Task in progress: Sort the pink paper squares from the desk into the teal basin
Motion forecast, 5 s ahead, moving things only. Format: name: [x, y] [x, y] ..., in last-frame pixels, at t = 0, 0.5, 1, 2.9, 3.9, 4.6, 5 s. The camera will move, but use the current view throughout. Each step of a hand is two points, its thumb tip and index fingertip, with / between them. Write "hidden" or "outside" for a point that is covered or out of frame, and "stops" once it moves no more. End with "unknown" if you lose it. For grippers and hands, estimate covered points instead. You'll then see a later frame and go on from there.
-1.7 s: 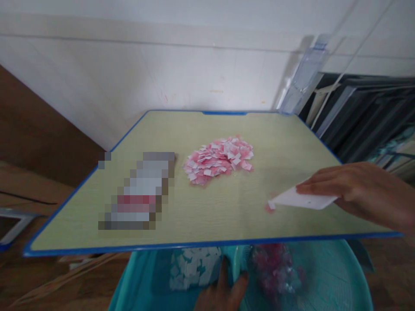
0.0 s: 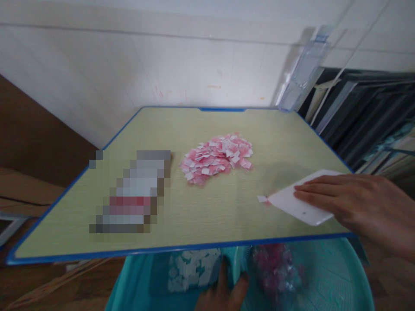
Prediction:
white plastic scraper card: [308, 197] [294, 192] [269, 181] [255, 191] [233, 228] [237, 249] [244, 191]
small white paper square: [262, 199] [252, 196] [237, 187] [226, 197] [196, 246] hidden hidden
right hand: [330, 197]/[293, 205] [309, 187]/[283, 194] [283, 179]/[269, 185] [265, 186]/[253, 191] [237, 230]/[228, 233] [239, 247]/[226, 246] [254, 189]/[241, 195]

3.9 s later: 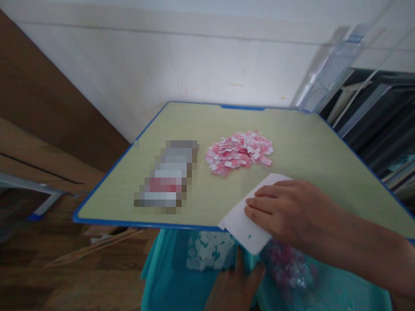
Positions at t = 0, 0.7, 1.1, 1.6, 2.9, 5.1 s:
white plastic scraper card: [255, 214] [262, 231] [265, 183] [307, 175] [283, 175] hidden
left hand: [249, 299]/[258, 271] [252, 307]/[265, 267] [244, 301]/[260, 268] [241, 293]/[256, 267] [241, 298]/[257, 268] [245, 305]/[254, 267]
right hand: [260, 216]/[251, 218] [264, 229]/[251, 228] [276, 182]/[262, 187] [321, 171]/[297, 178] [303, 173]/[285, 176] unknown

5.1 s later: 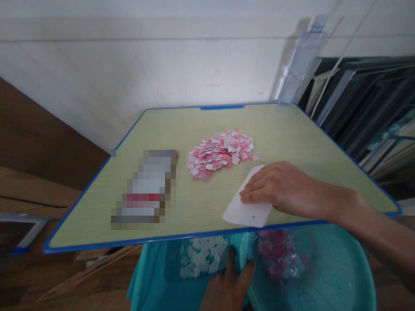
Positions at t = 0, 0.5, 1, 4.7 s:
white plastic scraper card: hidden [307, 169] [296, 163] hidden

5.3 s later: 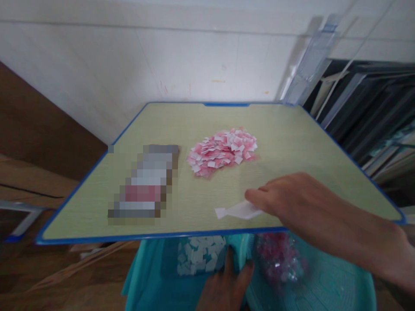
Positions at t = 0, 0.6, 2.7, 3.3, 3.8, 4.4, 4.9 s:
white plastic scraper card: [246, 209] [212, 228] [282, 173] [299, 204] [265, 227] [282, 207] [280, 207]
small white paper square: [220, 213] [191, 235] hidden hidden hidden hidden hidden
small white paper square: hidden hidden [256, 179] [252, 200] [216, 225] hidden hidden
left hand: [239, 304]/[251, 264] [239, 292]/[254, 265] [229, 290]/[251, 268] [231, 296]/[250, 267] [239, 301]/[256, 263] [238, 305]/[256, 267] [235, 304]/[255, 268]
right hand: [275, 212]/[249, 209] [250, 226]/[224, 232] [308, 173]/[277, 173] [320, 207]/[286, 202] [271, 229]/[248, 226] [302, 217]/[268, 205] [299, 211]/[265, 205]

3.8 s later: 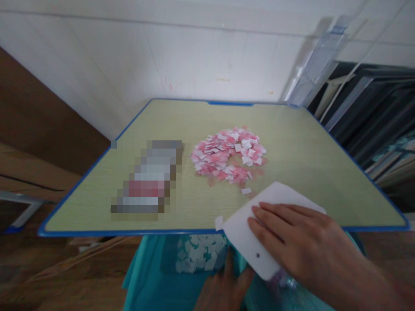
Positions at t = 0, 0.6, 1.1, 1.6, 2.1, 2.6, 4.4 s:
white plastic scraper card: [269, 227] [287, 208] [285, 207] [291, 192] [285, 201] [275, 203] [255, 248]
small white paper square: [246, 191] [246, 191] [246, 191] [245, 192] [222, 210] [222, 210] hidden
left hand: [238, 301]/[256, 264] [236, 304]/[255, 268] [234, 304]/[254, 269] [233, 306]/[254, 268] [233, 307]/[254, 268] [235, 309]/[254, 268] outside/[260, 270]
right hand: [275, 229]/[252, 226] [308, 218]/[272, 206] [304, 212]/[269, 205] [309, 202]/[279, 192] [303, 203]/[272, 199] [290, 208]/[260, 203] [259, 251]/[236, 242]

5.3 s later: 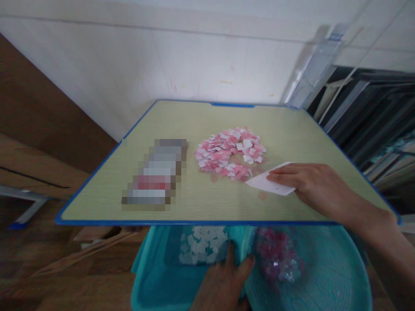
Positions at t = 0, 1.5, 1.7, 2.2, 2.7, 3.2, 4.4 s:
white plastic scraper card: [274, 180] [288, 179] [301, 187] [303, 194] [283, 184] [301, 182] [305, 181]
small white paper square: hidden [259, 182] [260, 182] [260, 182] [260, 182] [260, 182] [271, 189]
right hand: [291, 179]/[269, 182] [306, 177]/[286, 180] [318, 184]/[295, 188] [318, 196]/[294, 194] [292, 194]/[271, 194] [322, 185]/[293, 190] [322, 185]/[297, 186]

